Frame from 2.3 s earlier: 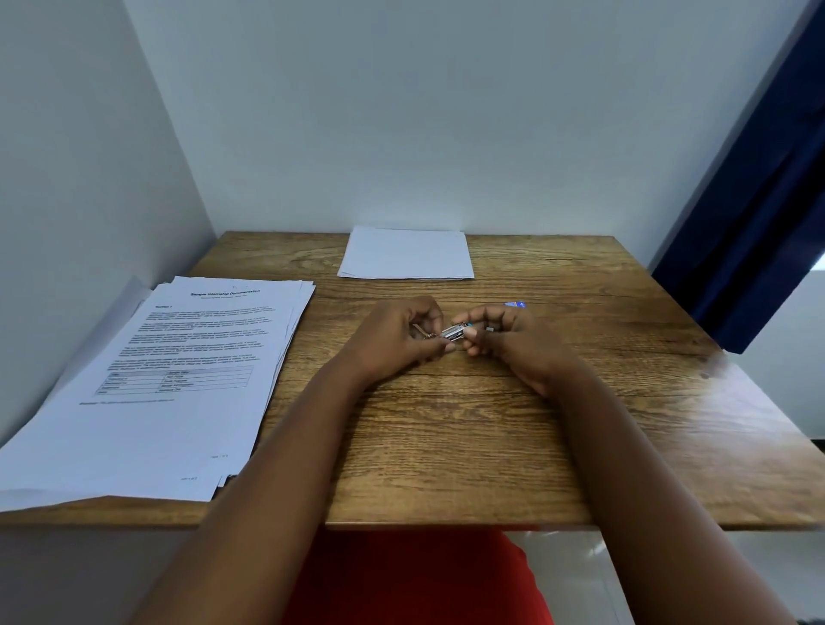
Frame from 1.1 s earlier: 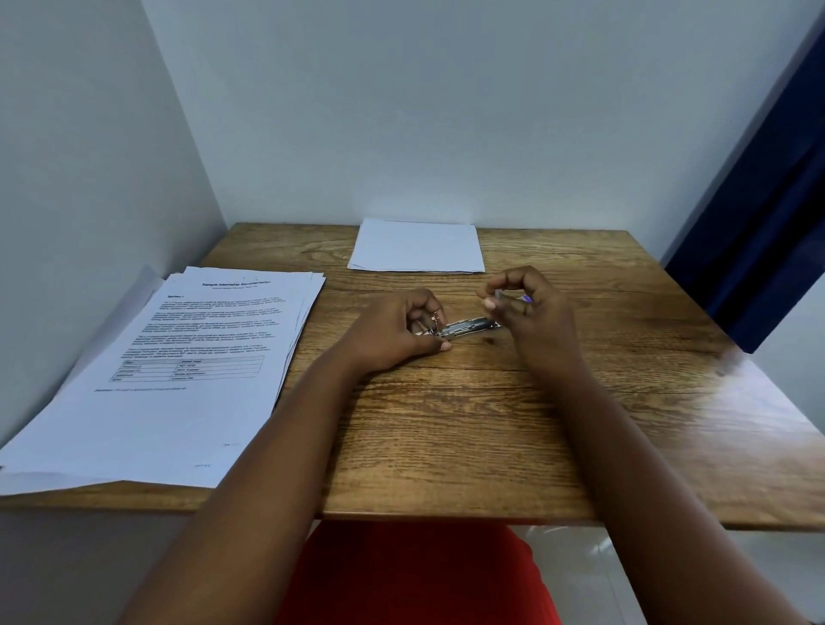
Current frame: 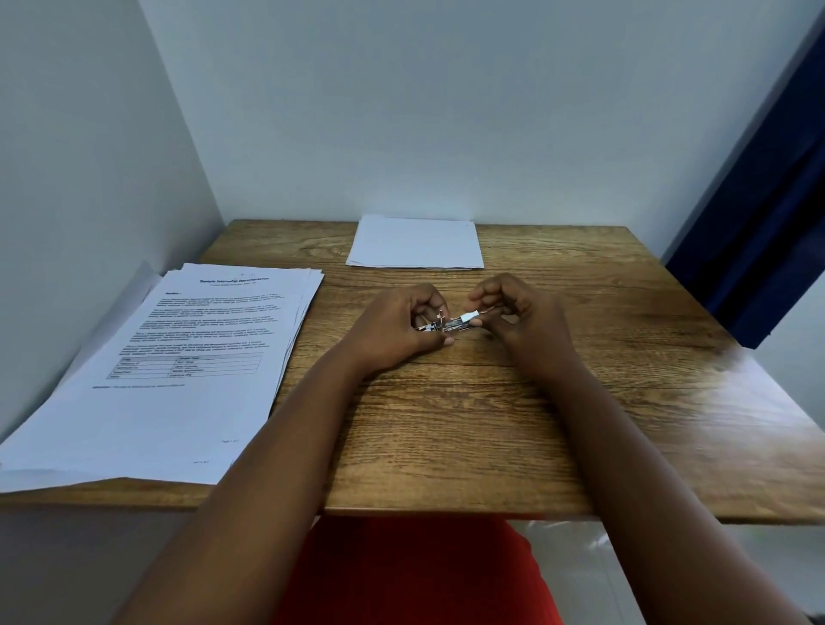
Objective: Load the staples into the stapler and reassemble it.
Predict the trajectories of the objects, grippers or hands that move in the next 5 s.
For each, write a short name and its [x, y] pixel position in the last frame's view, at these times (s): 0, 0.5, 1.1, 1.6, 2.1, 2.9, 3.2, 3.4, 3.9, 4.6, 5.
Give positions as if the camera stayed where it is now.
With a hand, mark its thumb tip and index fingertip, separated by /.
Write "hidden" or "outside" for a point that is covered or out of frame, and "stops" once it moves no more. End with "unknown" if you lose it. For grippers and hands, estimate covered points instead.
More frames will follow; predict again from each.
small metal stapler with blue tips: [451, 326] [447, 326] [450, 328] [459, 318] [466, 305] [444, 300] [441, 287] [457, 276] [461, 302] [457, 306] [447, 342]
left hand: [453, 343]/[444, 320] [451, 343]/[444, 320] [451, 344]/[445, 321] [452, 340]/[437, 318] [448, 333]/[448, 327] [389, 237]/[445, 261] [421, 263]/[442, 249] [440, 288]/[451, 261] [462, 313]/[466, 293] [463, 318]/[460, 290] [452, 361]/[457, 289]
right hand: [478, 321]/[473, 299] [471, 323]/[473, 305] [487, 322]/[454, 321] [513, 303]/[498, 293] [509, 304]/[497, 284] [477, 305]/[485, 275] [444, 333]/[459, 287] [466, 306]/[478, 280] [475, 304]/[478, 285] [477, 306]/[477, 287] [445, 359]/[450, 327]

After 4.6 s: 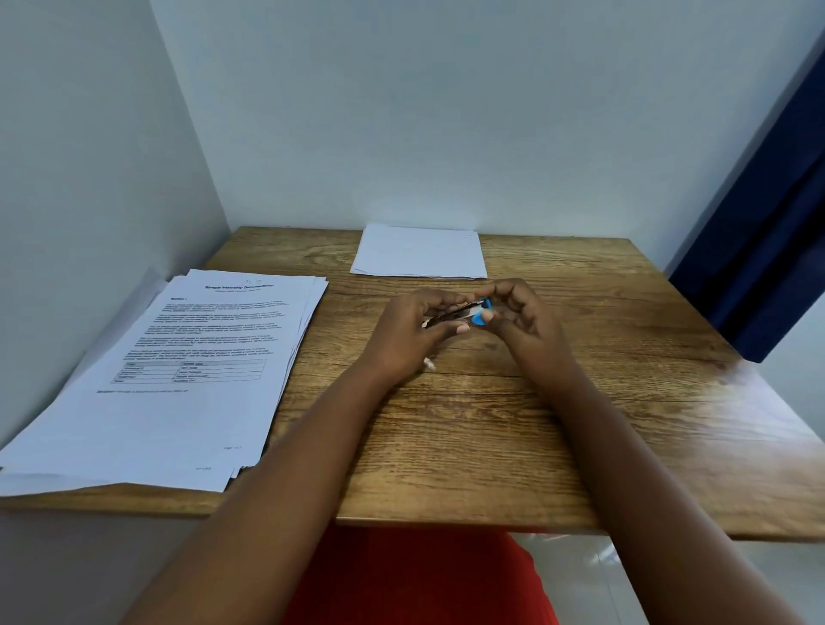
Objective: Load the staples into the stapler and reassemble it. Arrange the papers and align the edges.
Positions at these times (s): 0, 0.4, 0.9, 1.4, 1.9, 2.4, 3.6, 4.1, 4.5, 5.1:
small metal stapler with blue tips: [460, 314] [450, 351] [438, 360] [454, 364] stops
printed white paper sheet: [184, 370] [184, 370] [184, 370] [199, 373] [196, 376] [236, 329] [418, 276] [414, 292] [416, 326] [409, 328]
left hand: [466, 327]/[463, 299] [455, 370]/[461, 297] [427, 293]/[432, 277] [235, 339]/[203, 295] [224, 345]/[175, 300] [238, 297]/[204, 251] [344, 296]/[346, 290] [341, 293]/[347, 281] [330, 275]/[334, 291] [354, 310]/[346, 281]
right hand: [480, 316]/[480, 296] [448, 368]/[453, 336] [448, 350]/[451, 332] [287, 341]/[292, 311] [261, 348]/[265, 316] [297, 299]/[283, 274] [477, 281]/[483, 263] [479, 285]/[468, 269] [494, 305]/[486, 302] [507, 297]/[478, 296]

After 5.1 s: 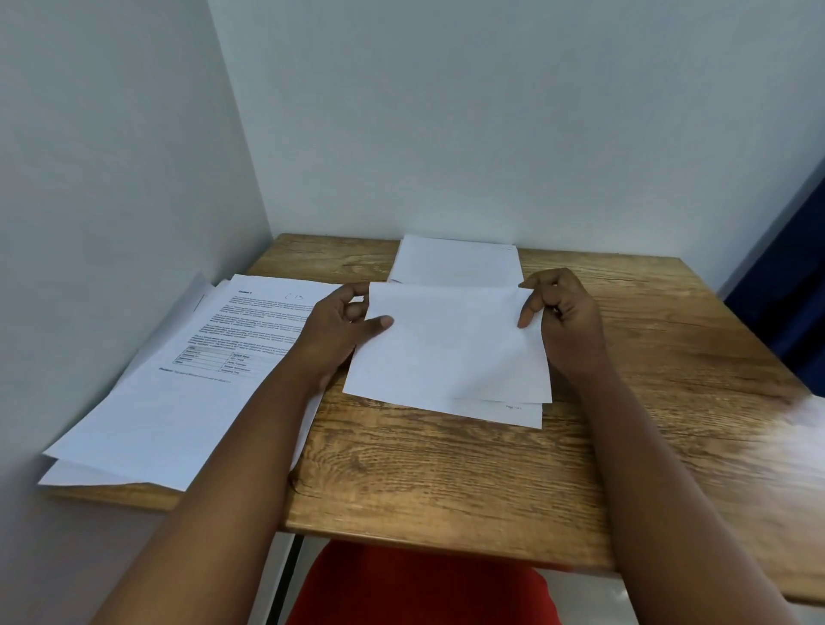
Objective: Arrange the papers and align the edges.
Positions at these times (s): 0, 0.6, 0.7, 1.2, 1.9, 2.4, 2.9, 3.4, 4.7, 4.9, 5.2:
printed white paper sheet: [450, 345] [446, 323] [446, 322] [446, 320] [449, 319] [452, 321] [447, 330] [449, 343] [456, 355] [456, 348] [452, 346]
left hand: [392, 322]/[385, 293] [379, 312]/[368, 273] [378, 311]/[367, 271] [381, 310]/[369, 269] [384, 310]/[368, 267] [387, 310]/[371, 269] [432, 235]/[426, 221] [493, 280]/[483, 280] [443, 292]/[441, 292] [407, 281]/[409, 281] [396, 279]/[390, 282]
right hand: [550, 316]/[520, 314] [538, 278]/[542, 267] [556, 268]/[539, 269] [515, 296]/[538, 272] [521, 294]/[530, 284] [525, 297]/[521, 282] [519, 299]/[512, 281] [508, 305]/[499, 288] [527, 284]/[528, 299] stops

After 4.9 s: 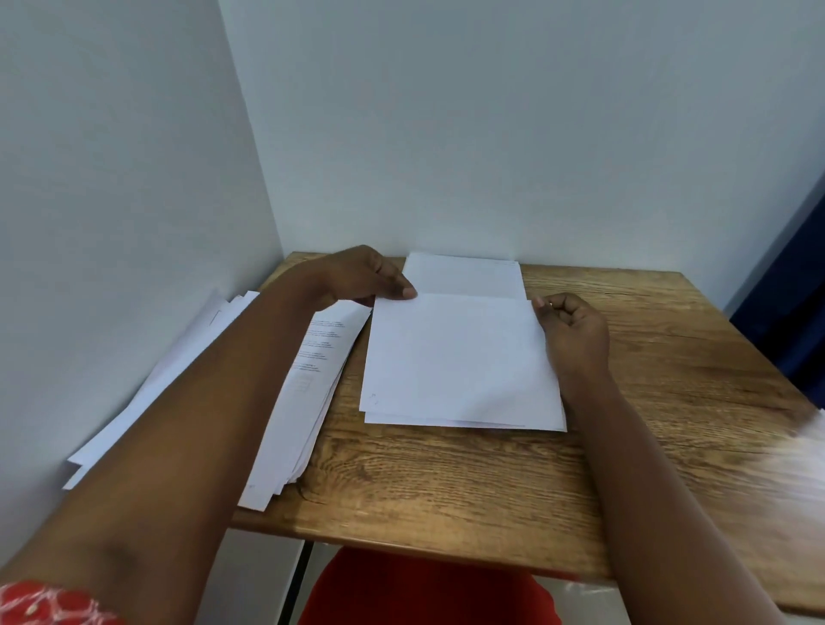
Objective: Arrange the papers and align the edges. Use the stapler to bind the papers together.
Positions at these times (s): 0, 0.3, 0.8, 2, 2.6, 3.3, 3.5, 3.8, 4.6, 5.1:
small metal stapler with blue tips: [505, 398] [505, 398] [505, 398] [505, 398] [505, 398] [505, 398] [505, 398] [505, 398] [482, 373] [482, 369]
printed white paper sheet: [459, 361] [455, 359] [436, 318] [469, 246] [493, 246] [496, 267] [474, 263] [438, 257] [432, 284] [430, 272]
left hand: [411, 297]/[413, 297] [401, 295]/[395, 297] [406, 218]/[380, 232] [427, 310]/[417, 295] [464, 335]/[450, 315] [466, 353]/[449, 332] [452, 346]/[436, 316] [436, 329]/[416, 297] [418, 328]/[407, 301] [419, 320]/[403, 294]
right hand: [533, 296]/[532, 310] [529, 297]/[531, 311] [533, 293]/[528, 301] [531, 297]/[573, 269] [479, 328]/[482, 333] [605, 288]/[602, 288] [626, 287]/[622, 290] [493, 339]/[500, 339] [483, 351]/[483, 352] [487, 394]/[486, 356]

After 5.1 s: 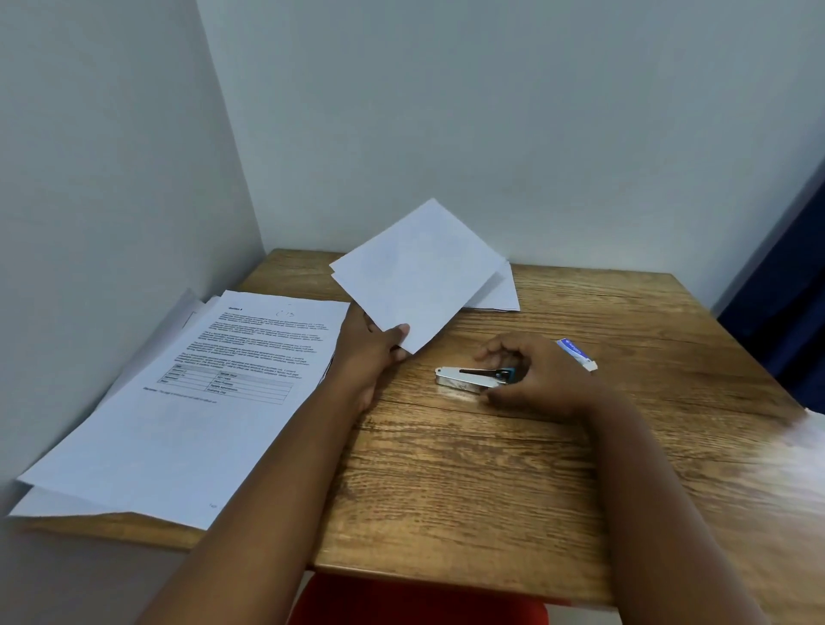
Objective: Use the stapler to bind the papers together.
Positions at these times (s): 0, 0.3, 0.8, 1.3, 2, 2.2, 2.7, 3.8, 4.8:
small metal stapler with blue tips: [474, 379] [489, 339] [456, 346] [461, 348] [468, 337] [517, 313] [591, 313] [547, 320] [465, 354]
printed white paper sheet: [419, 273] [419, 251] [406, 225] [428, 235] [421, 228] [447, 250] [511, 295] [476, 279] [428, 293]
left hand: [407, 324]/[390, 296] [412, 314]/[391, 288] [407, 302]/[379, 273] [424, 306]/[386, 266] [418, 308]/[381, 269] [427, 318]/[401, 284] [434, 300]/[426, 274] [433, 328]/[436, 300] [430, 321]/[414, 276]
right hand: [479, 403]/[477, 362] [483, 355]/[511, 300] [454, 345]/[459, 326] [453, 339]/[474, 322] [464, 326]/[479, 317] [503, 296]/[516, 292] [541, 314]/[579, 302] [531, 283]/[532, 291] [457, 327]/[465, 308]

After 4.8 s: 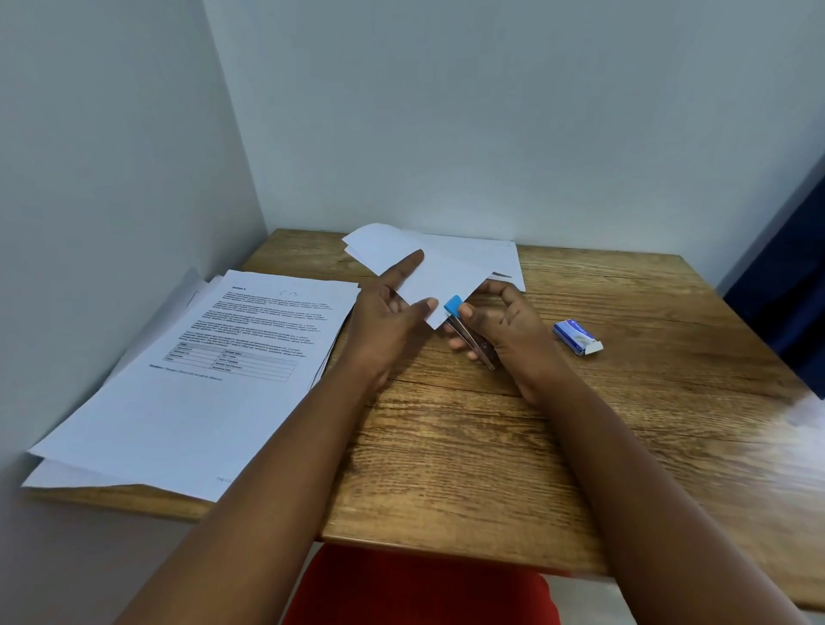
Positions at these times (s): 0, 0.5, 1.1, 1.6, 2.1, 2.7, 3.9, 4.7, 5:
small metal stapler with blue tips: [469, 332] [472, 331] [555, 316] [574, 303] [554, 306] [480, 338] [481, 337] [586, 302] [575, 300]
printed white paper sheet: [432, 271] [434, 275] [455, 276] [493, 284] [462, 279] [416, 259] [436, 262] [527, 286] [500, 287]
left hand: [434, 299]/[418, 253] [437, 302]/[421, 254] [416, 287]/[440, 271] [445, 292]/[450, 316] [412, 266]/[435, 288] [430, 304]/[416, 262] [449, 312]/[429, 255] [455, 318]/[453, 312] [439, 298]/[437, 320]
right hand: [461, 305]/[470, 286] [460, 307]/[462, 299] [540, 267]/[556, 269] [544, 290]/[584, 265] [533, 277]/[559, 270] [458, 330]/[463, 306] [455, 329]/[461, 325] [546, 291]/[573, 283] [532, 295]/[556, 285]

